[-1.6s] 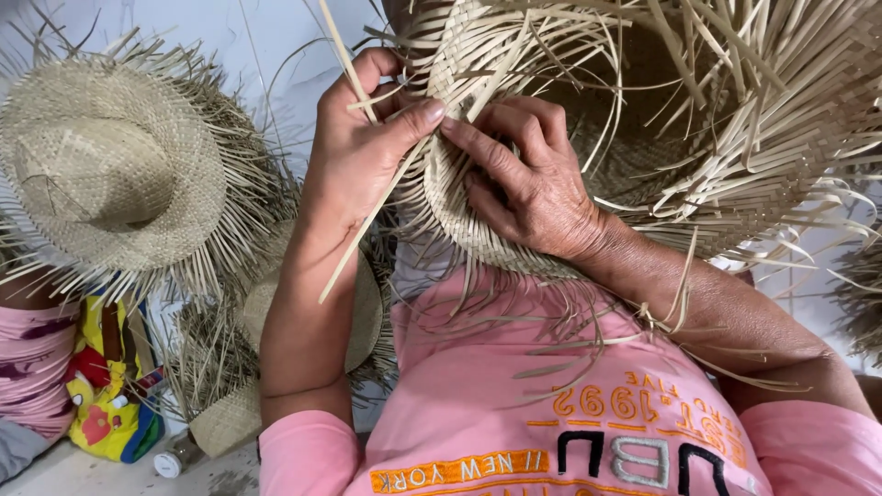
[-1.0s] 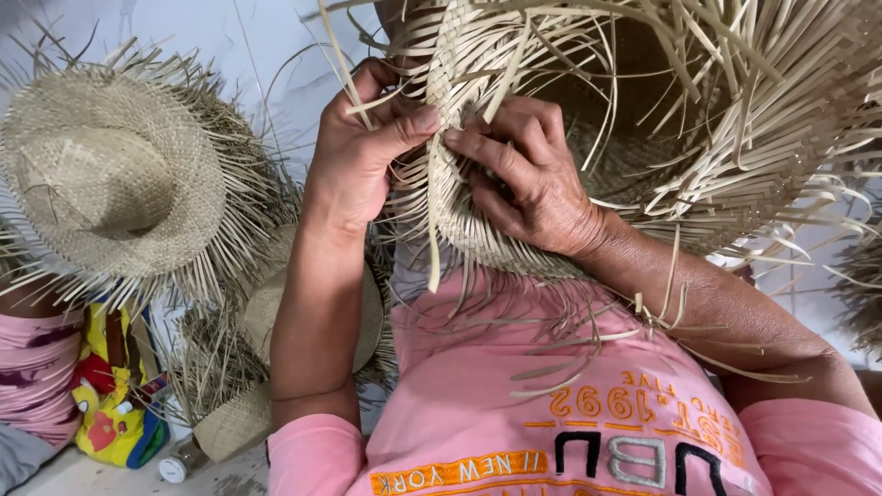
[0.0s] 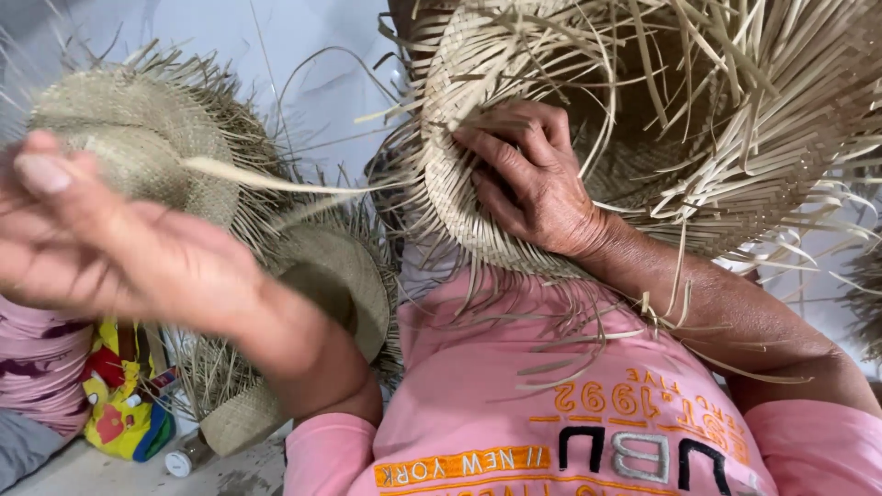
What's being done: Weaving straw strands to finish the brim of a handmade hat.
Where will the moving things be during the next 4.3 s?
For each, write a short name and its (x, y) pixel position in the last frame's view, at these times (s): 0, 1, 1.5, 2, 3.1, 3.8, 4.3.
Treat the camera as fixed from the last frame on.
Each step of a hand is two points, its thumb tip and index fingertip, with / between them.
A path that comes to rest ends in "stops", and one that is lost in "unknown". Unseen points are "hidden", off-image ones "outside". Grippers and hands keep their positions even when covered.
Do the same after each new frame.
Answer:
left hand: (38, 175)/(9, 180) (441, 137)/(441, 130) (425, 141)/(421, 136) (425, 135)/(417, 129) (428, 122)/(423, 117) (440, 118)/(437, 112) (420, 118)/(417, 110)
right hand: (475, 178)/(458, 133) (471, 176)/(453, 130) (434, 227)/(411, 197) (438, 223)/(409, 193) (443, 220)/(414, 196) (444, 220)/(423, 195) (440, 221)/(415, 195)

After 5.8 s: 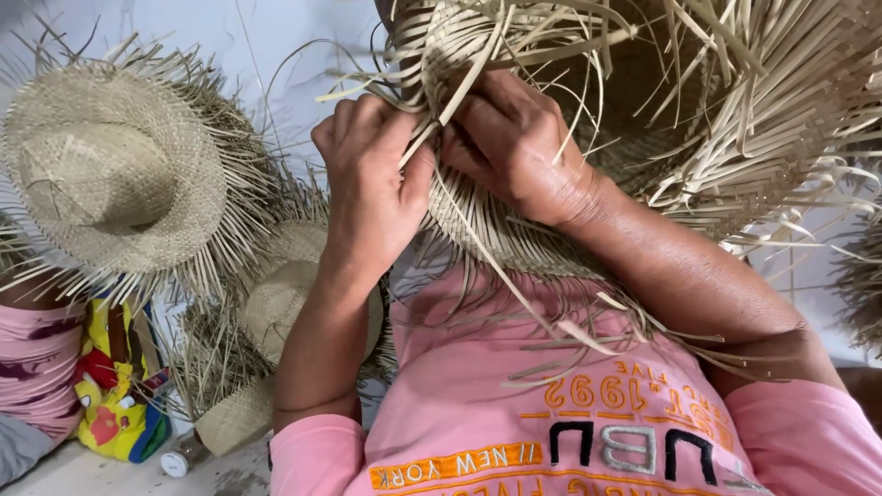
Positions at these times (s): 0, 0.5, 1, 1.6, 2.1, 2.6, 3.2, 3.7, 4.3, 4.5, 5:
unfinished straw hat with long loose strands: (631, 107) (630, 93) (635, 97) (629, 95) (633, 92) (631, 89) (635, 91) (624, 92) (614, 90) (618, 89) (625, 87)
left hand: (425, 139)/(431, 109) (386, 205)/(379, 192) (438, 184)/(446, 167) (425, 153)/(439, 132) (405, 143)/(411, 126) (410, 120)/(413, 117) (416, 114)/(423, 111) (396, 116)/(401, 117) (414, 116)/(405, 119) stops
right hand: (443, 140)/(448, 105) (445, 182)/(426, 161) (450, 191)/(433, 160) (450, 175)/(449, 148) (437, 187)/(410, 159) (438, 176)/(418, 158) (441, 173)/(423, 157) (442, 176)/(422, 161) (437, 171)/(423, 161) stops

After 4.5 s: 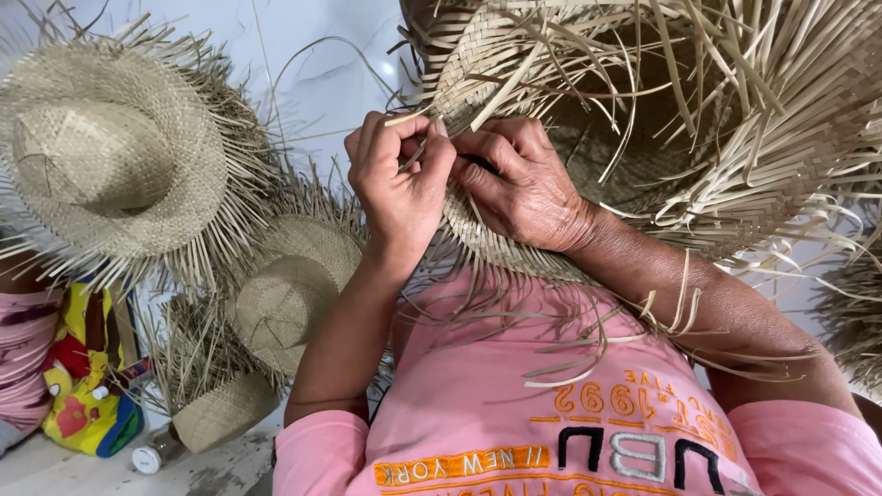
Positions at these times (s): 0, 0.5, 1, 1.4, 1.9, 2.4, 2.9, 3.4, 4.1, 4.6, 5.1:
left hand: (441, 125)/(436, 131) (442, 122)/(437, 125) (457, 122)/(456, 118) (467, 161)/(467, 161) (464, 172)/(464, 172) (472, 176)/(472, 179) (413, 151)/(424, 157) (434, 125)/(428, 129) (440, 133)/(439, 138) (446, 126)/(446, 129) (436, 111)/(434, 115)
right hand: (459, 176)/(449, 165) (459, 178)/(451, 167) (459, 176)/(449, 165) (481, 155)/(475, 144) (474, 174)/(478, 166) (477, 190)/(482, 179) (505, 190)/(516, 188) (458, 200)/(457, 190) stops

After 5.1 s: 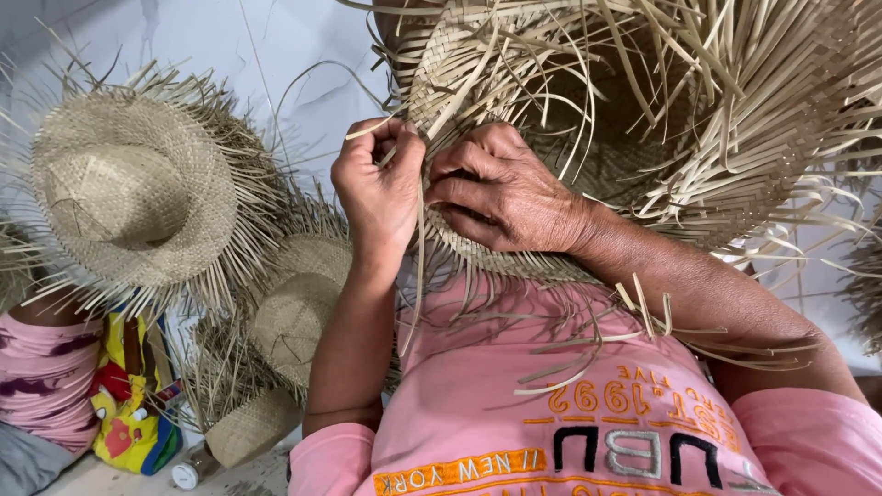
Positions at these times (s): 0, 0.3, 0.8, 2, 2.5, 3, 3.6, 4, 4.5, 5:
unfinished straw hat with long loose strands: (626, 107) (626, 107) (628, 97) (634, 105) (621, 91) (615, 93) (586, 86) (602, 88) stops
left hand: (411, 124)/(410, 128) (418, 128)/(416, 132) (420, 121)/(404, 113) (431, 141)/(430, 144) (391, 148)/(390, 131) (410, 158)/(394, 134) (408, 173)/(376, 131) (410, 185)/(365, 139) (402, 185)/(358, 141) (415, 175)/(372, 138)
right hand: (439, 208)/(432, 196) (438, 209)/(432, 197) (462, 184)/(442, 173) (480, 159)/(448, 138) (466, 154)/(444, 135) (464, 159)/(450, 148) (457, 193)/(443, 177) (455, 203)/(441, 185) (450, 202)/(441, 186) (460, 176)/(457, 162)

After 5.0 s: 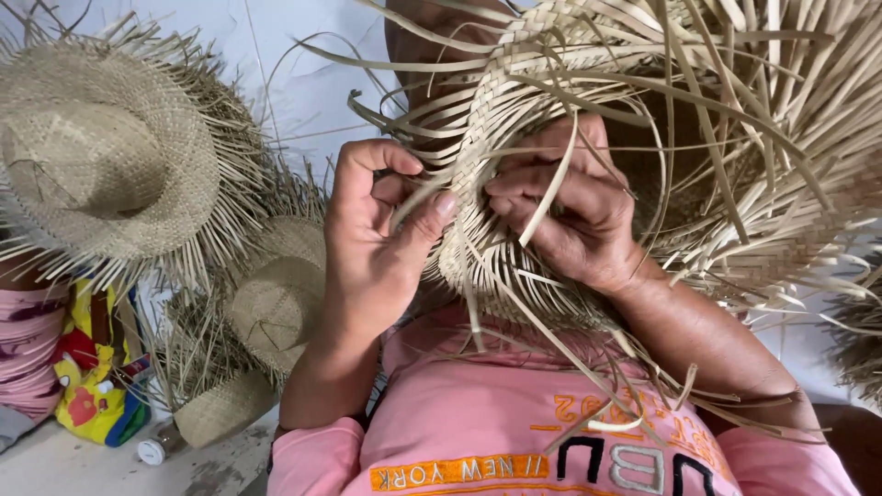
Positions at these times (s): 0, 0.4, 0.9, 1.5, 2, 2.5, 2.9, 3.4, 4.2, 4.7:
unfinished straw hat with long loose strands: (659, 158) (682, 158) (676, 156) (681, 146) (691, 144) (690, 145) (687, 144) (684, 132) (680, 143) (687, 143)
left hand: (454, 208)/(416, 166) (457, 212)/(424, 170) (456, 205)/(438, 179) (434, 257)/(422, 228) (451, 226)/(441, 202) (447, 204)/(444, 182) (439, 187)/(443, 179) (462, 203)/(458, 195) (440, 201)/(426, 190) (464, 173)/(430, 115)
right hand: (493, 210)/(493, 196) (489, 215)/(496, 194) (482, 211)/(483, 184) (475, 189)/(472, 155) (473, 174)/(483, 157) (470, 178)/(483, 155) (474, 176)/(490, 151) (469, 182)/(471, 148) (471, 242)/(459, 224) (499, 225)/(483, 192)

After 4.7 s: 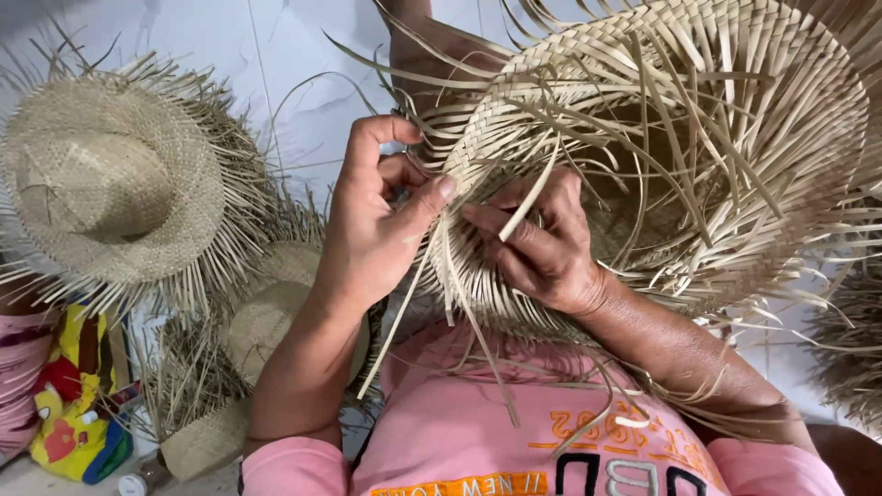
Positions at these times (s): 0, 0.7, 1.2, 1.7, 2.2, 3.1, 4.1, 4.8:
left hand: (452, 192)/(420, 139) (463, 206)/(434, 162) (467, 206)/(431, 162) (427, 227)/(424, 210) (411, 291)/(412, 258) (444, 203)/(441, 211) (447, 179)/(436, 175) (448, 177)/(440, 176)
right hand: (485, 241)/(470, 210) (474, 219)/(477, 209) (466, 221)/(480, 193) (482, 193)/(496, 187) (476, 244)/(452, 228) (470, 239)/(459, 234) (503, 206)/(489, 184) (498, 196)/(488, 183)

